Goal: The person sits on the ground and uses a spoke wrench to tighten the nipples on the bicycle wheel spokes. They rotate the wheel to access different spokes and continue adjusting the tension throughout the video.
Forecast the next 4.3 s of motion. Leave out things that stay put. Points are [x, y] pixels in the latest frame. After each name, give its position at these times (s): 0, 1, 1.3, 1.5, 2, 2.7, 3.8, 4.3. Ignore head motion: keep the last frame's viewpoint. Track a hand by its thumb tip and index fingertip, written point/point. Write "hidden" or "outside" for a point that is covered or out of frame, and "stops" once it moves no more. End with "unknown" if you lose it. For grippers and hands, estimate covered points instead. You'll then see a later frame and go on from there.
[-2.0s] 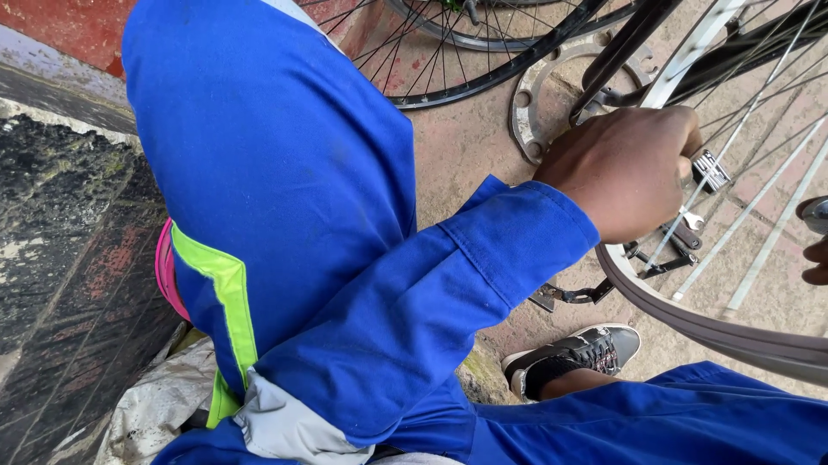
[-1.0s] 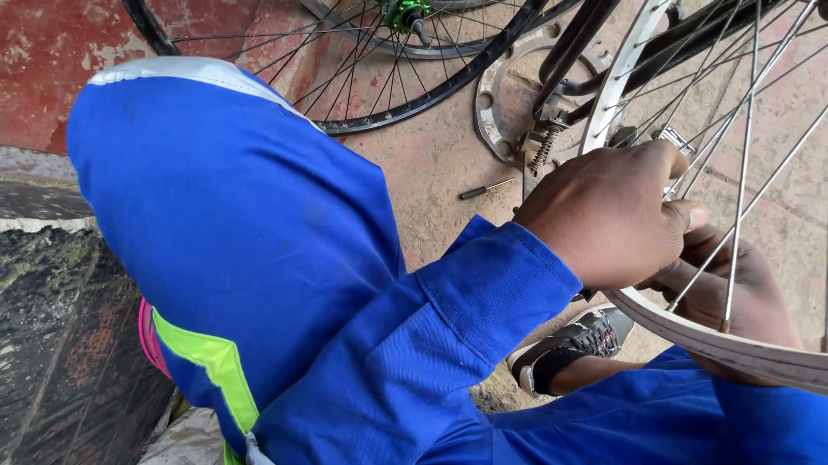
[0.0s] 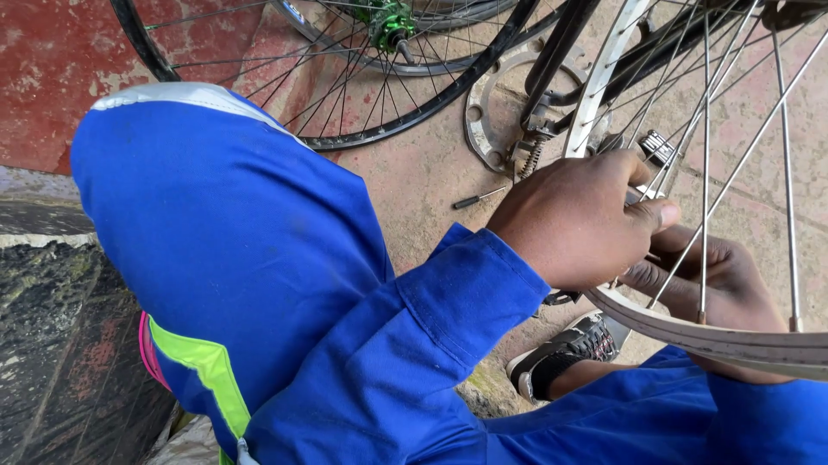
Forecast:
silver-rimmed bicycle wheel: [709, 178] [703, 174] [725, 173] [728, 168] [705, 172] [716, 182] [710, 180] [705, 179]
left hand: [663, 210]/[632, 179] [661, 214]/[604, 255] [687, 208]/[615, 255] [683, 199]/[609, 205] [614, 179]/[614, 180] [739, 133]/[711, 188] [677, 127]/[648, 147] [713, 177]/[669, 139]
right hand: [626, 271]/[617, 250] [637, 275]/[630, 223] [628, 252]/[630, 222] [633, 250]/[637, 206] [744, 208]/[756, 185] [755, 213]/[756, 194] [751, 212]/[746, 201] [744, 209]/[735, 200]

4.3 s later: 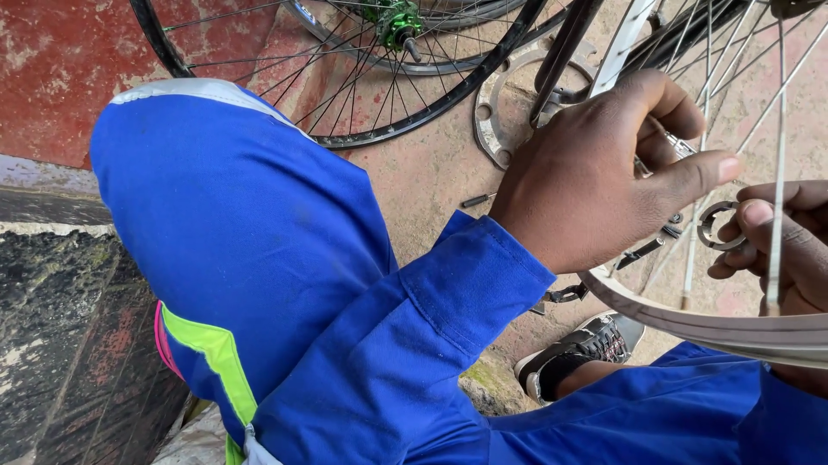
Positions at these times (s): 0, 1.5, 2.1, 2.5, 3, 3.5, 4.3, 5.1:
round metal spoke wrench: [722, 225] [724, 228] [703, 226] [637, 241] hidden hidden [650, 220] hidden
left hand: [721, 167]/[679, 132] [635, 177]/[637, 142] [618, 182]/[619, 155] [642, 199]/[640, 170] [637, 188]/[637, 168] [637, 190]/[638, 172] [639, 191]/[635, 175] [636, 193]/[629, 177]
right hand: [758, 207]/[750, 198] [756, 213]/[754, 198] [735, 216]/[741, 195] [651, 240]/[653, 217] [638, 241]/[639, 217] [642, 245]/[644, 226] [660, 231]/[672, 223] [628, 249]/[642, 224]

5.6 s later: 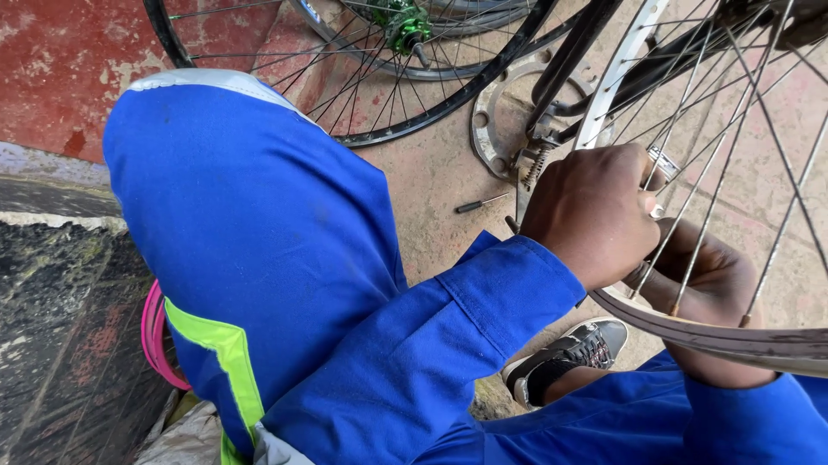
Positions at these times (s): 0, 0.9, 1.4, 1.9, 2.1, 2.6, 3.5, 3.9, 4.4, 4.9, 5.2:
silver-rimmed bicycle wheel: [718, 178] [724, 169] [729, 165] [736, 162] [740, 158] [728, 157] [724, 166] [727, 169] [724, 169] [719, 172] [717, 173]
round metal spoke wrench: hidden hidden hidden hidden hidden hidden hidden hidden hidden [634, 268] [662, 260]
left hand: [638, 210]/[642, 184] [632, 207]/[648, 172] [623, 255]/[657, 202] [641, 261]/[661, 209] [642, 258]/[659, 221] [652, 256]/[643, 222] [663, 218]/[662, 181] [658, 217]/[655, 199] stops
right hand: [625, 272]/[634, 236] [621, 264]/[636, 248] [643, 283]/[642, 251] [665, 278]/[656, 249] [650, 278]/[645, 250] [685, 290]/[662, 244] [648, 266]/[632, 254] [649, 267]/[624, 224] [646, 257]/[625, 236] [661, 261]/[649, 244] [699, 251]/[664, 233]

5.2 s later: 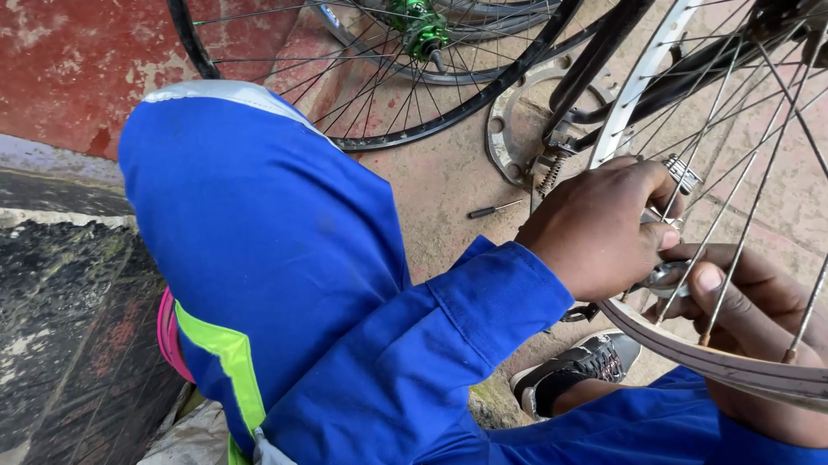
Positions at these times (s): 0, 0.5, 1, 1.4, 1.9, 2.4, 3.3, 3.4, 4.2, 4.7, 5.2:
silver-rimmed bicycle wheel: [728, 194] [730, 190] [735, 193] [741, 192] [749, 193] [745, 189] [741, 191] [741, 191] [744, 195] [742, 197] [756, 208]
round metal spoke wrench: [669, 278] [631, 279] [624, 275] [623, 272] [620, 281] [644, 279] [715, 268] stops
left hand: [663, 231]/[661, 215] [653, 228]/[651, 212] [652, 231]/[650, 213] [653, 230]/[647, 213] [656, 231]/[654, 216] [663, 233]/[659, 211] [616, 206]/[628, 155] [609, 206]/[625, 159] [622, 200]/[620, 180] [612, 213]/[636, 183] [817, 239]/[759, 252]
right hand: [707, 270]/[671, 251] [661, 271]/[644, 251] [638, 288]/[633, 261] [640, 280]/[636, 251] [629, 271]/[638, 257] [654, 294]/[666, 281] [716, 266]/[738, 256] [730, 262]/[743, 253] [733, 258]/[742, 245] [726, 266]/[744, 251] [733, 274]/[748, 254]

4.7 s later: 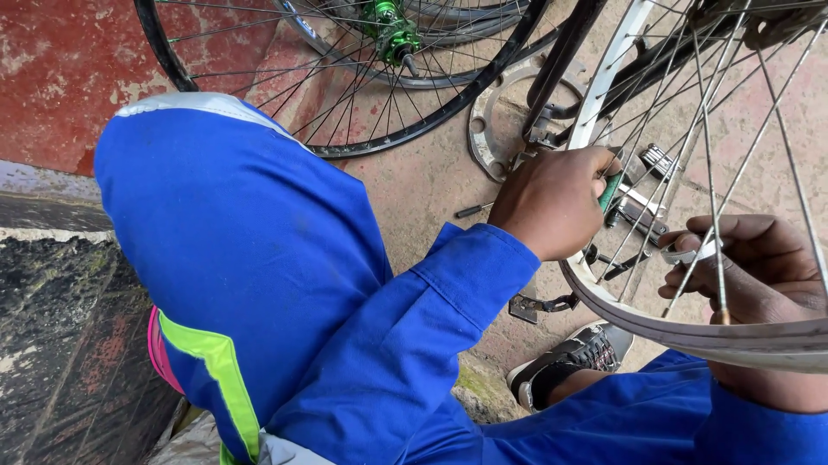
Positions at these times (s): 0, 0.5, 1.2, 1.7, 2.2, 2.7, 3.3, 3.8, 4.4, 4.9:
round metal spoke wrench: [691, 248] [693, 246] [698, 247] [696, 250] [700, 248] [698, 250] [696, 251] [643, 255] [629, 252] [669, 247]
left hand: [587, 200]/[609, 169] [740, 200]/[709, 222] [665, 172]/[652, 201] [599, 170]/[607, 164] [617, 170]/[612, 180] [653, 183]/[630, 164] [600, 185]/[604, 157] [627, 204]/[624, 178] [615, 203]/[613, 175] [591, 190]/[600, 154]
right hand: [698, 244]/[713, 228] [704, 251]/[717, 231] [704, 249]/[710, 219] [698, 247]/[712, 233] [700, 248]/[706, 230] [699, 245]/[712, 225] [694, 241]/[710, 230] [653, 249]/[665, 236] [646, 245]/[650, 235] [683, 238]/[687, 221]

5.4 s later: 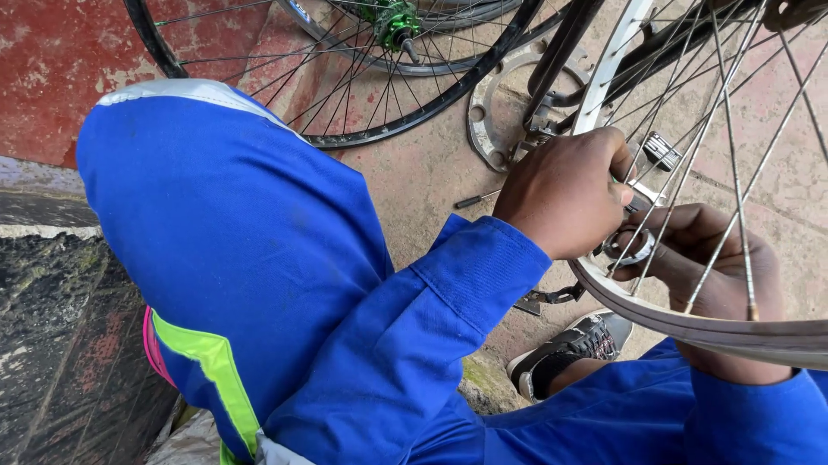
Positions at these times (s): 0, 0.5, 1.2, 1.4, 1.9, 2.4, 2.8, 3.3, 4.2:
round metal spoke wrench: [629, 245] [614, 244] [604, 253] [605, 255] [605, 255] [606, 255] [627, 232] [670, 222] [669, 227]
left hand: [621, 192]/[615, 174] [620, 191]/[614, 178] [625, 197]/[621, 187] [629, 198]/[621, 193] [630, 195]/[624, 188] [640, 191]/[616, 157] [630, 188]/[624, 157] [610, 185]/[615, 126] [592, 177]/[602, 135]
right hand: [644, 234]/[647, 226] [620, 246]/[627, 224] [620, 251]/[611, 225] [623, 248]/[617, 230] [605, 244]/[624, 235] [616, 257]/[632, 255] [649, 230]/[670, 221] [676, 228]/[700, 216] [674, 234]/[694, 218]

